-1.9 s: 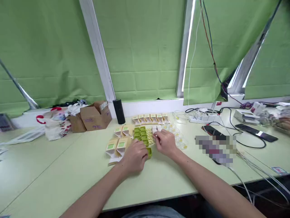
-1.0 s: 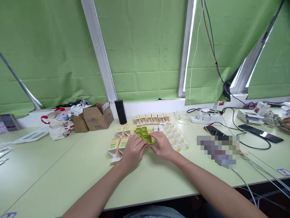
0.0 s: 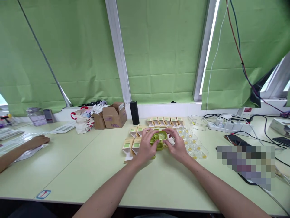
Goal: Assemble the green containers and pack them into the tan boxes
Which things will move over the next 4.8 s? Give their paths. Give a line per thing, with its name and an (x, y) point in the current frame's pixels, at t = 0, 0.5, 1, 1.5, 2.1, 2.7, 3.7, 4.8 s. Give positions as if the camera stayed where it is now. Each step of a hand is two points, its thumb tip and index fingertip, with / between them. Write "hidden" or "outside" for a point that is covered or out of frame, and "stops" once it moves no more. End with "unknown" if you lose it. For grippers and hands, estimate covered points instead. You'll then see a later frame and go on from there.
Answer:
green plastic container base: (162, 136) (162, 135) (161, 133) (162, 133) (163, 134) (160, 135) (156, 132) (160, 135)
left hand: (158, 140)/(160, 132) (159, 139)/(160, 131) (159, 136)/(158, 134) (157, 135)/(159, 139) (157, 138)/(158, 135) (159, 140)/(160, 130) (158, 137)/(153, 128) (161, 141)/(158, 131)
right hand: (165, 140)/(165, 130) (164, 138)/(165, 131) (164, 139)/(164, 128) (163, 138)/(164, 129) (164, 139)/(164, 131) (166, 135)/(164, 132) (168, 149)/(166, 153) (170, 130)/(169, 133)

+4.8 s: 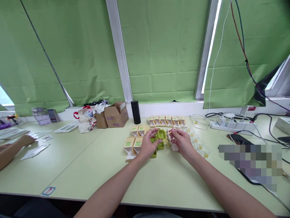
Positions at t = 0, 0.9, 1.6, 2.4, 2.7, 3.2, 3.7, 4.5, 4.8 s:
small yellow plastic pin: (169, 133) (166, 133) (165, 137) hidden hidden hidden hidden hidden hidden
left hand: (162, 140)/(159, 131) (162, 140)/(159, 131) (162, 142)/(162, 132) (163, 143)/(163, 133) (163, 144)/(164, 133) (160, 141)/(161, 131) (161, 140)/(160, 129) (159, 136)/(159, 137) (158, 137)/(159, 138)
right hand: (171, 129)/(170, 133) (165, 135)/(168, 134) (167, 137)/(164, 137) (167, 137)/(164, 139) (166, 138)/(164, 139) (168, 139)/(163, 135) (167, 139)/(163, 129) (166, 141)/(163, 131) (165, 141)/(162, 132)

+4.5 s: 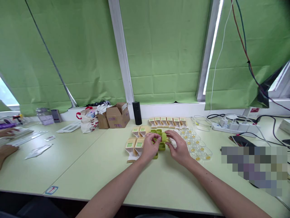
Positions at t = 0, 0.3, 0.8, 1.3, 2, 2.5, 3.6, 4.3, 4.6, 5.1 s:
left hand: (161, 137)/(161, 138) (160, 138)/(161, 139) (161, 137)/(160, 139) (160, 137)/(160, 139) (160, 136)/(159, 139) (162, 141)/(163, 133) stops
right hand: (168, 142)/(165, 132) (167, 142)/(164, 133) (167, 141)/(164, 133) (167, 141)/(165, 133) (168, 141)/(165, 132) (169, 141)/(164, 131) (168, 141)/(162, 138) (168, 141)/(162, 138) (168, 141)/(162, 137) (168, 137)/(166, 132)

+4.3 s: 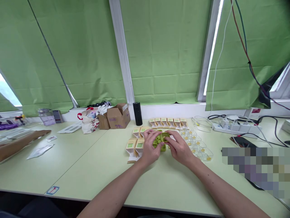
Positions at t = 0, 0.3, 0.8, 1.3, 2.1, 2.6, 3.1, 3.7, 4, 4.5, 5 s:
green plastic container base: (164, 137) (164, 137) (165, 136) (164, 136) (164, 137) (159, 133) (158, 134) (159, 135) (159, 135) (160, 136) (161, 138)
left hand: (163, 141)/(163, 133) (163, 141)/(163, 134) (161, 139)/(162, 134) (161, 137)/(160, 136) (164, 143)/(163, 132) (161, 140)/(156, 130) (161, 140)/(155, 130) (162, 141)/(156, 131) (162, 142)/(157, 132) (161, 142)/(158, 133) (162, 143)/(160, 134)
right hand: (168, 142)/(162, 139) (168, 142)/(162, 138) (169, 138)/(167, 133) (166, 143)/(166, 132) (174, 135)/(172, 133) (179, 153)/(176, 147) (170, 137)/(170, 137) (171, 135)/(170, 134) (170, 137)/(171, 132) (169, 137)/(169, 133) (167, 137)/(166, 136)

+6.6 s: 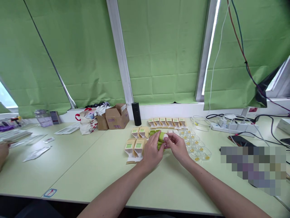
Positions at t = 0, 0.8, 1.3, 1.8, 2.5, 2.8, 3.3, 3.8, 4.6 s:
left hand: (164, 143)/(162, 131) (164, 140)/(163, 131) (163, 140)/(163, 132) (163, 139)/(163, 131) (166, 141)/(164, 132) (167, 140)/(164, 132) (166, 141)/(162, 130) (159, 139)/(158, 130) (161, 142)/(163, 132)
right hand: (164, 137)/(164, 136) (165, 143)/(160, 136) (165, 143)/(159, 137) (165, 142)/(159, 137) (166, 143)/(160, 137) (165, 143)/(159, 137) (166, 143)/(162, 134) (165, 137)/(166, 131) (169, 135)/(165, 139)

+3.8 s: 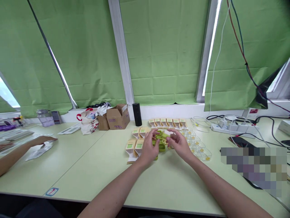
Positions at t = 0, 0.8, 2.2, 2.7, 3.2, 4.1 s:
green plastic container base: (163, 137) (163, 138) (154, 131) stops
white cylindrical insert: (166, 133) hidden (158, 133) (157, 132) (156, 132) (158, 134)
clear cover with yellow detail: hidden hidden (172, 160) (167, 138) (166, 135) (162, 137)
left hand: (159, 139)/(158, 130) (161, 142)/(164, 132) (156, 131)/(156, 133) stops
right hand: (166, 137)/(166, 131) (169, 135)/(165, 139) (177, 164)/(172, 161) (166, 140)/(164, 133) (168, 131)/(169, 131) (163, 139)/(164, 132)

